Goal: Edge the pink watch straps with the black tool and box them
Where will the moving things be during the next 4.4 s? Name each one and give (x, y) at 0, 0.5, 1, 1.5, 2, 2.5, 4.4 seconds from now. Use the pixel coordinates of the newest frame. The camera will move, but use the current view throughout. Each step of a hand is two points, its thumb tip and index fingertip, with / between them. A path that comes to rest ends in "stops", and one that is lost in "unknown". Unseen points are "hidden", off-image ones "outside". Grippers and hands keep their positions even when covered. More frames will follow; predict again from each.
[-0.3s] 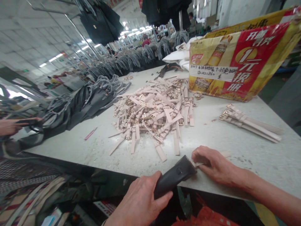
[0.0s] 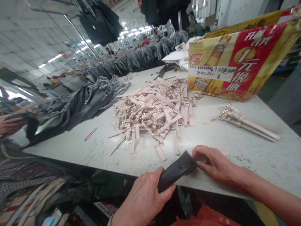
black edging tool: (178, 170) (176, 173) (176, 173) (175, 176) (172, 174) (171, 183) (187, 175)
pink strap with gold buckle: (207, 160) (207, 161) (207, 160) (207, 160) (211, 168) (210, 175) (220, 172)
left hand: (171, 186)/(164, 187) (169, 189)/(164, 190) (168, 189)/(163, 188) (167, 193)/(162, 192) (164, 193)/(158, 194) (163, 202)/(158, 203) (179, 192)/(174, 189)
right hand: (202, 165)/(196, 162) (203, 164)/(197, 161) (204, 163)/(197, 160) (204, 157)/(201, 156) (204, 165)/(205, 170) (205, 176)/(198, 177) (210, 174)/(194, 155)

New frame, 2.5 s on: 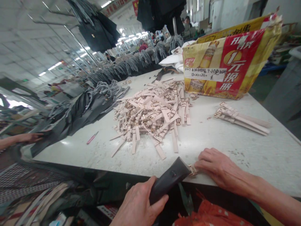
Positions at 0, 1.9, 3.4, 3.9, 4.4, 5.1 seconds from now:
black edging tool: (170, 178) (185, 171) hidden hidden (170, 184) (182, 165)
pink strap with gold buckle: (205, 168) (212, 164) (234, 126) stops
pink strap with gold buckle: hidden hidden hidden (187, 124) (205, 161) (207, 163)
left hand: (163, 196)/(158, 198) (177, 186)/(173, 184) unknown
right hand: (202, 170)/(195, 172) (206, 169)/(190, 151) (207, 128)/(204, 122) (189, 129)/(187, 125) (223, 160)/(212, 153) (205, 166)/(200, 164)

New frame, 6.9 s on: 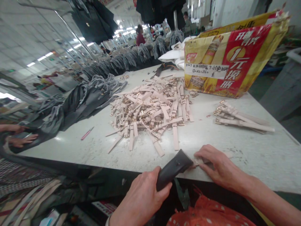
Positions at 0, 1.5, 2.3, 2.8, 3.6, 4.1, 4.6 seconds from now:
black edging tool: (174, 168) (174, 170) (173, 171) (181, 167) (180, 165) (191, 172) (191, 164)
pink strap with gold buckle: (209, 161) (212, 160) (215, 165) (217, 165) (216, 166) (217, 164) (217, 164)
left hand: (169, 184)/(164, 184) (167, 185)/(162, 184) (164, 188)/(159, 185) (173, 181)/(167, 178) (172, 179)/(168, 177) (181, 190)/(177, 183) (183, 179)/(178, 176)
right hand: (203, 164)/(196, 161) (197, 162)/(198, 166) (196, 157)/(196, 161) (196, 157)/(197, 160) (210, 168)/(205, 166) (212, 169)/(204, 161) (216, 166)/(205, 152)

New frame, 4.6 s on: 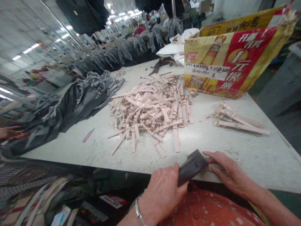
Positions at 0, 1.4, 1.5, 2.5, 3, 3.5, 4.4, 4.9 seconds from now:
black edging tool: (191, 167) (193, 167) (186, 165) (185, 173) (168, 174) (161, 177) (175, 173) (183, 163)
pink strap with gold buckle: (215, 166) (216, 168) (213, 168) (213, 169) (221, 147) (238, 123) hidden hidden
pink strap with gold buckle: (176, 139) (176, 139) (176, 139) (176, 139) (176, 139) (176, 139) (202, 158) (207, 157)
left hand: (184, 181)/(180, 178) (186, 183)/(181, 178) (181, 182)/(175, 179) (179, 189)/(175, 187) (164, 190)/(162, 190) (157, 195)/(155, 194) (169, 191)/(165, 189) (178, 176)/(172, 173)
right hand: (214, 167)/(204, 154) (215, 168)/(206, 155) (215, 168)/(206, 155) (210, 171)/(204, 165) (224, 149)/(220, 144) (180, 140)/(182, 135) (197, 159)/(193, 156) (201, 158)/(194, 158)

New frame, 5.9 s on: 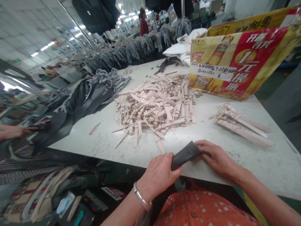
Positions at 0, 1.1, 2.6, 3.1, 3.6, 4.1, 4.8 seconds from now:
black edging tool: (185, 156) (165, 160) (177, 169) (178, 165) (170, 168) (176, 158) (175, 154)
pink strap with gold buckle: (207, 156) (198, 158) (208, 159) (208, 158) (201, 159) stops
left hand: (178, 168)/(173, 167) (161, 176)/(155, 175) (170, 184)/(166, 182) (171, 178)/(168, 178) (165, 182)/(161, 181) (171, 172)/(166, 171) (172, 166)/(168, 164)
right hand: (202, 155)/(194, 157) (197, 156)/(194, 157) (194, 152)/(194, 154) (194, 151)/(193, 153) (199, 158)/(196, 158) (201, 160)/(194, 152) (206, 163)/(196, 145)

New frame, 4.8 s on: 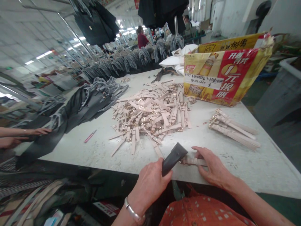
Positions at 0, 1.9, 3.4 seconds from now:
black edging tool: (173, 158) (160, 177) (170, 168)
pink strap with gold buckle: (198, 162) (227, 136) (227, 136)
pink strap with gold buckle: hidden (192, 143) (201, 158)
left hand: (171, 170)/(166, 169) (155, 192)/(153, 191) (164, 182)/(160, 183)
right hand: (203, 166)/(193, 149) (197, 143)/(189, 138) (191, 162)/(185, 163)

